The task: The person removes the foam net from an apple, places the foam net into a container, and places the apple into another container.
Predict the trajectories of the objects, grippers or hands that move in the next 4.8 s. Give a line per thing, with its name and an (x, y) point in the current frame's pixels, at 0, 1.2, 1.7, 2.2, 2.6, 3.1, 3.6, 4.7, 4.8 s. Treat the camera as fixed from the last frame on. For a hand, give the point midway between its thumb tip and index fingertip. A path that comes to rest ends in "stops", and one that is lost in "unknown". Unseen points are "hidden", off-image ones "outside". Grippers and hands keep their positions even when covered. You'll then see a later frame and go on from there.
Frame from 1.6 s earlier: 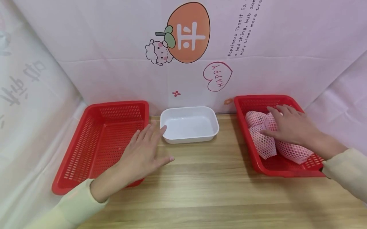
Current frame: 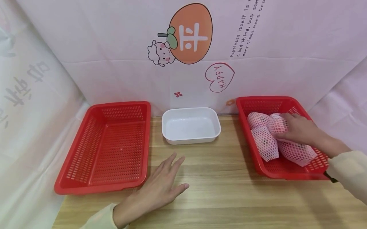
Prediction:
red apple: (279, 125) (255, 125) (229, 144) (209, 159) (202, 166) (200, 169) (201, 169) (204, 167) (204, 167)
white foam net: (279, 125) (253, 125) (228, 144) (208, 159) (201, 166) (198, 169) (200, 169) (203, 166) (203, 166)
right hand: (280, 126) (255, 127) (228, 143) (209, 159) (203, 165) (199, 168) (200, 168) (208, 166) (207, 166)

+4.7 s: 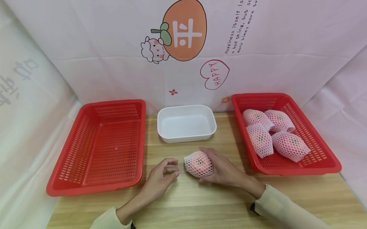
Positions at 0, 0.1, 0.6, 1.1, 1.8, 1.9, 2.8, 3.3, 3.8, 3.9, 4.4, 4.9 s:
red apple: (200, 164) (200, 164) (198, 163) (196, 166) (194, 167) (194, 168) (187, 169) (185, 169) (182, 168) (182, 168) (179, 169) (177, 170)
white foam net: (199, 164) (199, 164) (197, 163) (195, 166) (193, 167) (193, 168) (187, 169) (185, 169) (185, 168) stops
left hand: (182, 167) (182, 166) (182, 165) (183, 168) (187, 166) (187, 166) (190, 170) (188, 171) (186, 171) stops
right hand: (203, 163) (203, 163) (201, 163) (199, 166) (197, 167) (197, 168) (190, 169) (189, 169) (191, 168) (192, 168) (195, 166) (201, 162)

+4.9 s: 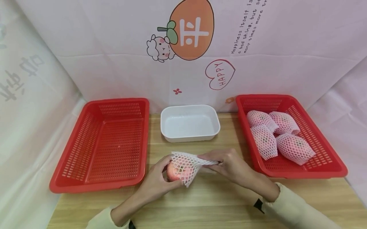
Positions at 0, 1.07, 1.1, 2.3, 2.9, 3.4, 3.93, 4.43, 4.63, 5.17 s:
red apple: (180, 170) (169, 180) (169, 180) (129, 129) (119, 118) (116, 121) (113, 121) (113, 122) (112, 121) (110, 121)
white foam net: (189, 166) (200, 136) (201, 135) (195, 105) (196, 111) (198, 115) (197, 118) (196, 120) stops
left hand: (187, 170) (178, 178) (178, 178) (138, 125) (126, 113) (121, 116) (117, 116) (115, 117) stops
right hand: (205, 162) (216, 131) (215, 129) (209, 101) (207, 106) (207, 108) (207, 111) (205, 113) stops

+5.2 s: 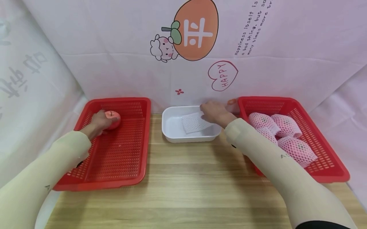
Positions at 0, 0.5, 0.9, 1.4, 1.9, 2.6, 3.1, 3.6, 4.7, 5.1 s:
red apple: (266, 135) (266, 135) (266, 135) (266, 135) (266, 135) (266, 135) (266, 135) (266, 135) (266, 135) (264, 143)
white foam net: (266, 135) (266, 135) (266, 135) (266, 135) (266, 135) (266, 135) (266, 135) (266, 135) (266, 135) (264, 144)
left hand: (115, 116) (113, 116) (113, 116) (111, 114) (118, 113) (130, 112) (143, 116) (156, 126) (176, 146) (178, 150)
right hand: (206, 115) (209, 114) (211, 114) (212, 113) (218, 113) (239, 114) (257, 121) (268, 132) (267, 146) (264, 143)

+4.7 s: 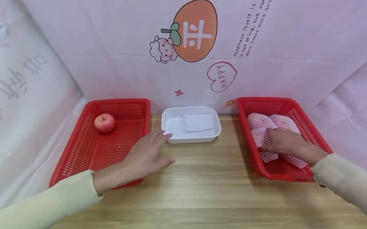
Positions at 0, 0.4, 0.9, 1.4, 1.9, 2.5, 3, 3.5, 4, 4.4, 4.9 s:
red apple: (264, 143) (263, 144) (263, 143) (261, 138) (264, 126) (250, 122) (232, 131) (216, 142) (207, 155) (204, 165) (203, 169)
white foam net: (264, 144) (263, 144) (262, 144) (261, 139) (264, 127) (249, 122) (231, 131) (214, 142) (206, 155) (202, 165) (201, 169)
left hand: (175, 147) (177, 150) (178, 152) (178, 152) (181, 155) (185, 161) (188, 165) (189, 169) (187, 171) stops
right hand: (266, 146) (263, 143) (264, 143) (263, 141) (268, 129) (253, 124) (234, 133) (220, 144) (211, 157) (207, 166) (205, 170)

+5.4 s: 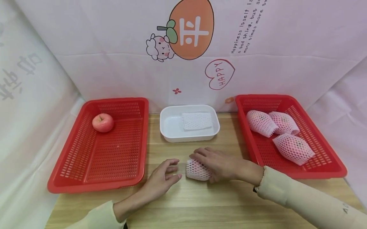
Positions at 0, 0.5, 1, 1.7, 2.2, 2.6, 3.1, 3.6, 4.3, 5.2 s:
red apple: (200, 169) (200, 167) (202, 167) (202, 166) (203, 163) (202, 163) (198, 164) (196, 166) (196, 167) (192, 171)
white foam net: (198, 169) (199, 167) (201, 167) (200, 166) (202, 163) (200, 163) (197, 164) (195, 166) (194, 168) (190, 172)
left hand: (184, 167) (184, 167) (184, 167) (183, 167) (184, 166) (184, 163) (185, 165) (189, 166) (191, 167) (191, 170)
right hand: (203, 169) (202, 166) (205, 165) (203, 166) (205, 164) (204, 163) (201, 165) (199, 166) (198, 167) (193, 171)

